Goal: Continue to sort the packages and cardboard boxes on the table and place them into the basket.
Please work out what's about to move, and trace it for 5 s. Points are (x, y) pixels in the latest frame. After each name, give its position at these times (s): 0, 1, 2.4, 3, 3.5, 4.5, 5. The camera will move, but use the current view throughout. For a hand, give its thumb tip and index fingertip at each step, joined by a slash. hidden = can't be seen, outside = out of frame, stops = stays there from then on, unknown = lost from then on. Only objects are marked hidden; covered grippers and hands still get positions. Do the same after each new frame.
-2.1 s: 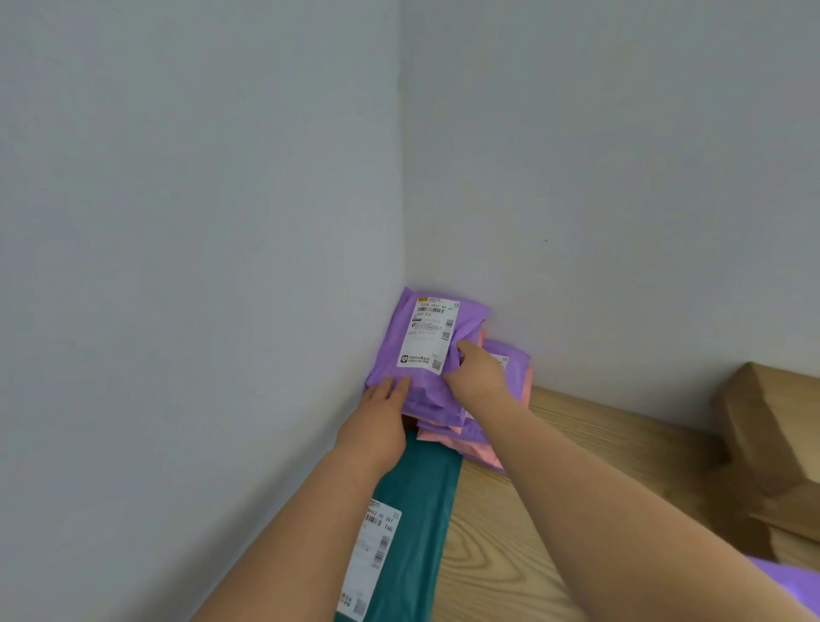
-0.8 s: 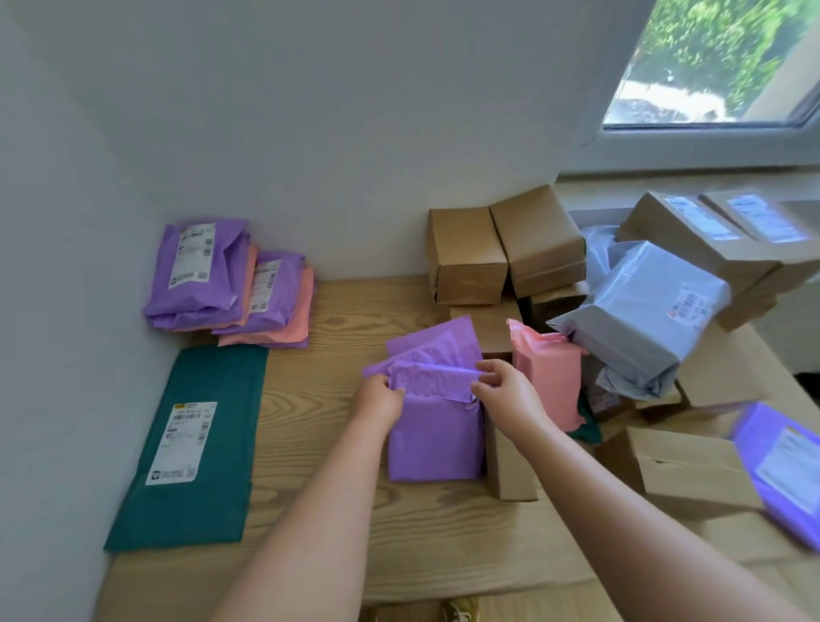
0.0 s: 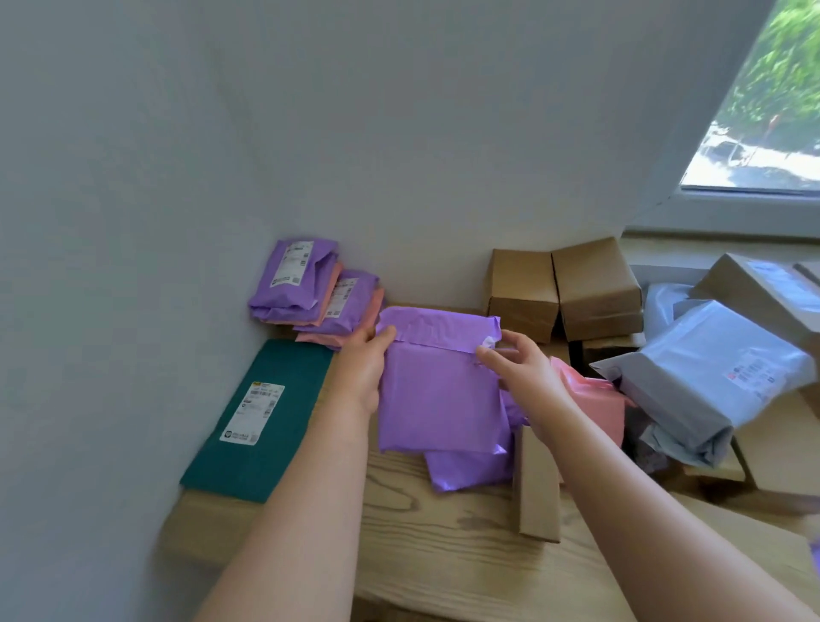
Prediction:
purple mailer with hole near flap: (439, 381) (431, 315) (416, 341) (414, 338) (414, 317) (766, 518) outside
left hand: (393, 327)/(392, 320) (405, 332)/(419, 323) (390, 332)/(392, 324) (381, 323)/(390, 324) (360, 279)/(373, 279) (652, 442)/(656, 451) outside
right hand: (476, 348)/(489, 337) (456, 291)/(457, 307) (483, 303)/(482, 304) (479, 329)/(464, 292) (473, 335)/(473, 336) (790, 609)/(787, 573) outside

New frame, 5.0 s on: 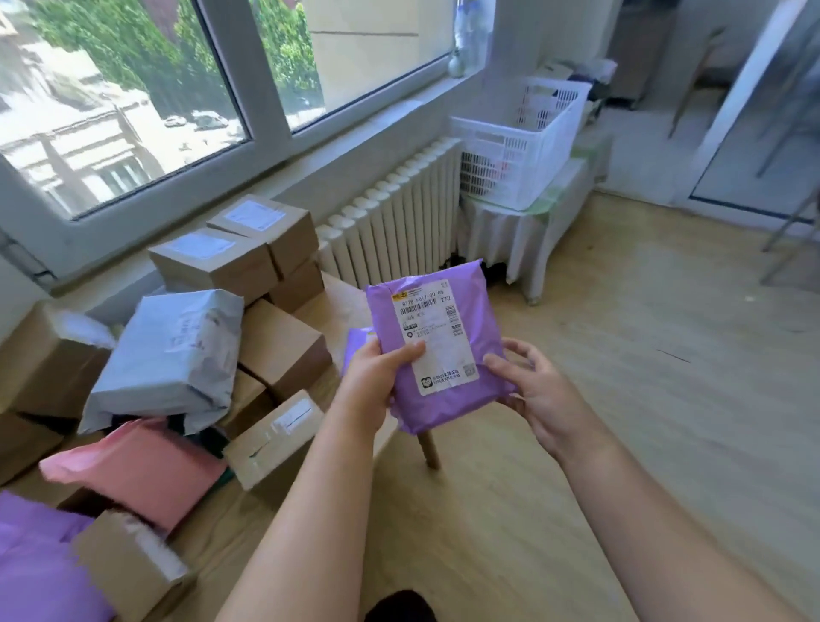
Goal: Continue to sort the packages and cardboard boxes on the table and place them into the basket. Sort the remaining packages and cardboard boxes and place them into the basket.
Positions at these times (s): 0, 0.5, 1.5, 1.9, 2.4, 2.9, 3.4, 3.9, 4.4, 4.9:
purple mailer with hole near flap: (437, 344) (549, 239) (609, 108) (565, 90) (524, 99) (493, 138) (485, 157) (489, 149) (508, 119) (508, 119)
left hand: (423, 348)/(419, 335) (535, 232)/(531, 235) (599, 108)/(594, 108) (558, 102)/(550, 103) (525, 104)/(515, 109) (492, 136)/(484, 140) (488, 143)/(477, 140) (493, 142)/(480, 133) (493, 110)/(477, 99) (504, 146)/(481, 130)
right hand: (484, 356)/(493, 342) (577, 249)/(576, 245) (626, 115)/(631, 106) (581, 93)/(582, 87) (538, 103)/(534, 100) (506, 135)/(498, 133) (496, 150)/(491, 152) (500, 144)/(492, 143) (490, 100)/(479, 99) (488, 118)/(471, 118)

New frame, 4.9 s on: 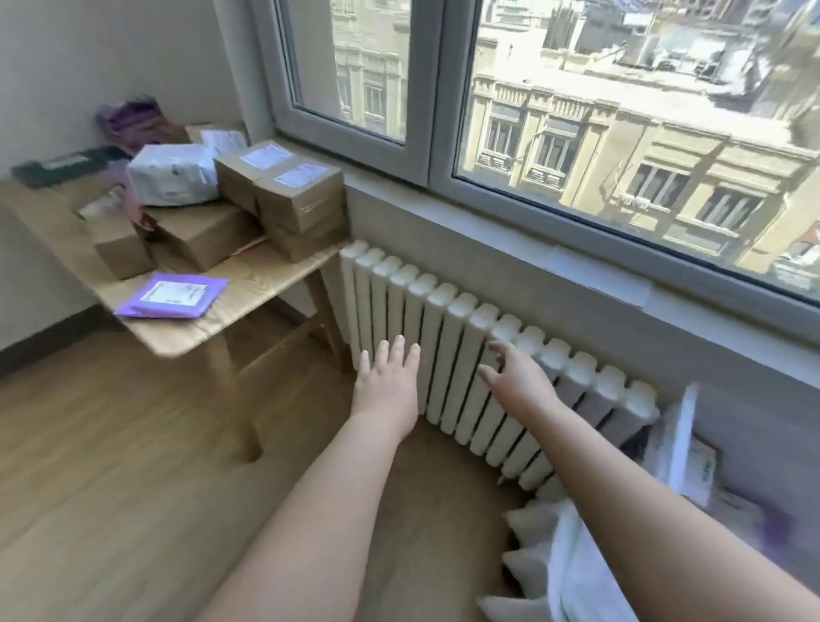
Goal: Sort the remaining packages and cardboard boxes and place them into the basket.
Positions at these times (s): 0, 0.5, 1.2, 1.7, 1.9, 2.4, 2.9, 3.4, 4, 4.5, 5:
purple mailer with 20元 label: (173, 296) (173, 296) (170, 293) (187, 305) (188, 308) (188, 275) (170, 195) (180, 171) (158, 175) (154, 176) (159, 186)
left hand: (396, 383)/(412, 331) (96, 368)/(108, 323) (89, 304)/(100, 281) (118, 308)/(144, 291) (123, 308)/(149, 292) (133, 251)/(146, 251) (116, 137)/(126, 150) (124, 154)/(135, 152) (116, 148)/(127, 147) (117, 144)/(131, 143) (118, 157)/(123, 153)
right hand: (482, 358)/(492, 336) (186, 338)/(204, 312) (163, 284)/(177, 273) (178, 299)/(205, 290) (171, 305)/(195, 293) (176, 264)/(183, 257) (153, 170)/(164, 174) (156, 170)/(175, 165) (146, 132)/(160, 123) (143, 139)/(135, 133) (158, 148)/(159, 145)

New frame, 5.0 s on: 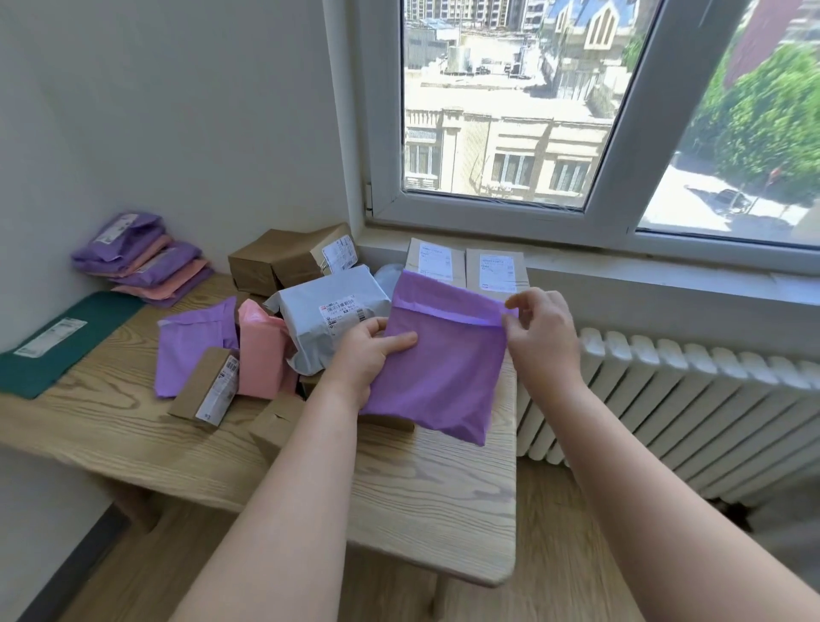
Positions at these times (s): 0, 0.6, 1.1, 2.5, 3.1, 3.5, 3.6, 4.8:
purple mailer with 20元 label: (439, 357) (449, 392) (451, 387) (440, 402) (459, 403) (485, 390) (474, 392) (445, 492)
left hand: (417, 341)/(410, 331) (437, 384)/(464, 352) (443, 367)/(459, 338) (405, 330)/(409, 338) (412, 332)/(412, 337) (429, 388)/(433, 391) (418, 384)/(421, 383) (427, 546)/(431, 499)
right hand: (506, 315)/(502, 311) (468, 327)/(480, 332) (488, 328)/(482, 344) (512, 336)/(492, 345) (507, 339)/(500, 340) (545, 340)/(542, 345) (542, 349)/(534, 354) (465, 536)/(462, 487)

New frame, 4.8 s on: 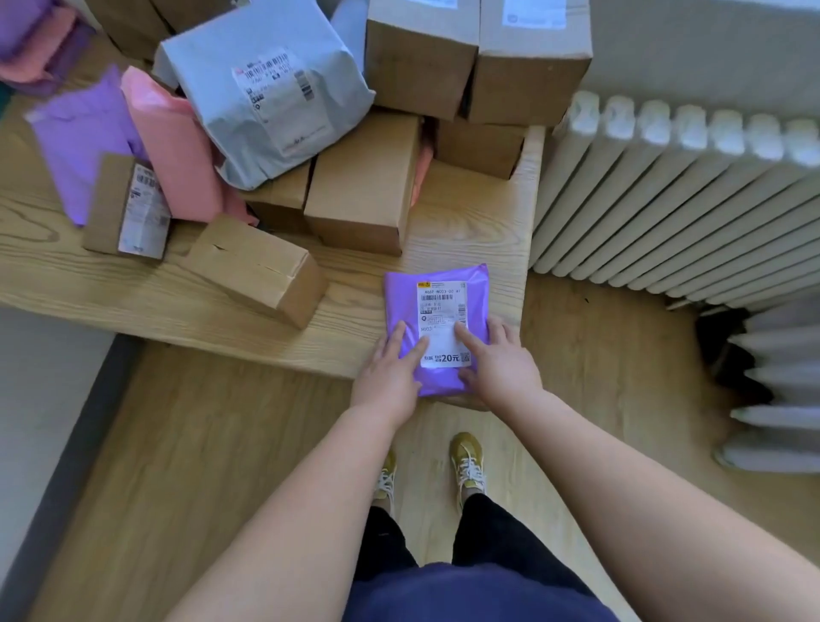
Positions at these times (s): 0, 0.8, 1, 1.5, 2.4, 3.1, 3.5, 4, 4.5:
purple mailer with 20元 label: (438, 328) (345, 258) (214, 238) outside outside outside stops
purple mailer with torn edge: (79, 147) (79, 147) (79, 147) (79, 147) (79, 147) (79, 147) (79, 147) (76, 156) outside
left hand: (417, 378)/(423, 332) (321, 259)/(313, 249) (166, 247)/(161, 236) outside outside outside outside (52, 141)/(73, 142) outside
right hand: (460, 367)/(459, 318) (390, 272)/(388, 210) (253, 249)/(257, 196) outside outside outside outside (67, 91)/(73, 82) (12, 61)/(45, 37)

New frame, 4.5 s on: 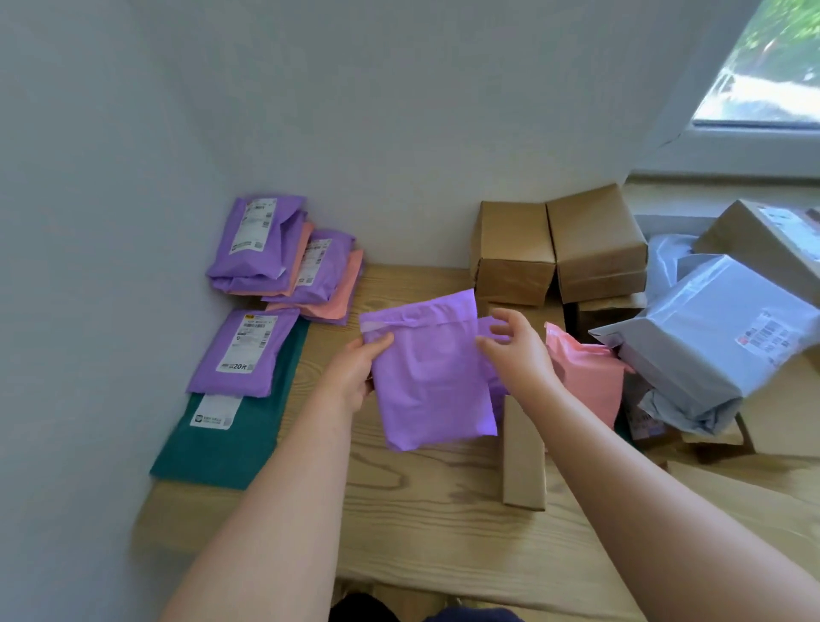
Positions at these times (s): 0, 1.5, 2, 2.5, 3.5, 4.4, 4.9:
purple mailer with torn edge: (429, 371) (363, 362) (375, 380) (352, 319) (378, 337) (368, 316) (409, 320)
left hand: (395, 338)/(397, 333) (361, 336)/(366, 302) (368, 340)/(370, 312) (326, 306)/(318, 304) (328, 267)/(340, 271) (350, 332)/(348, 318) (380, 324)/(382, 314)
right hand: (482, 337)/(493, 310) (393, 285)/(399, 276) (409, 288)/(408, 294) (418, 340)/(382, 292) (417, 323)/(410, 318) (398, 300)/(392, 278) (463, 321)/(483, 287)

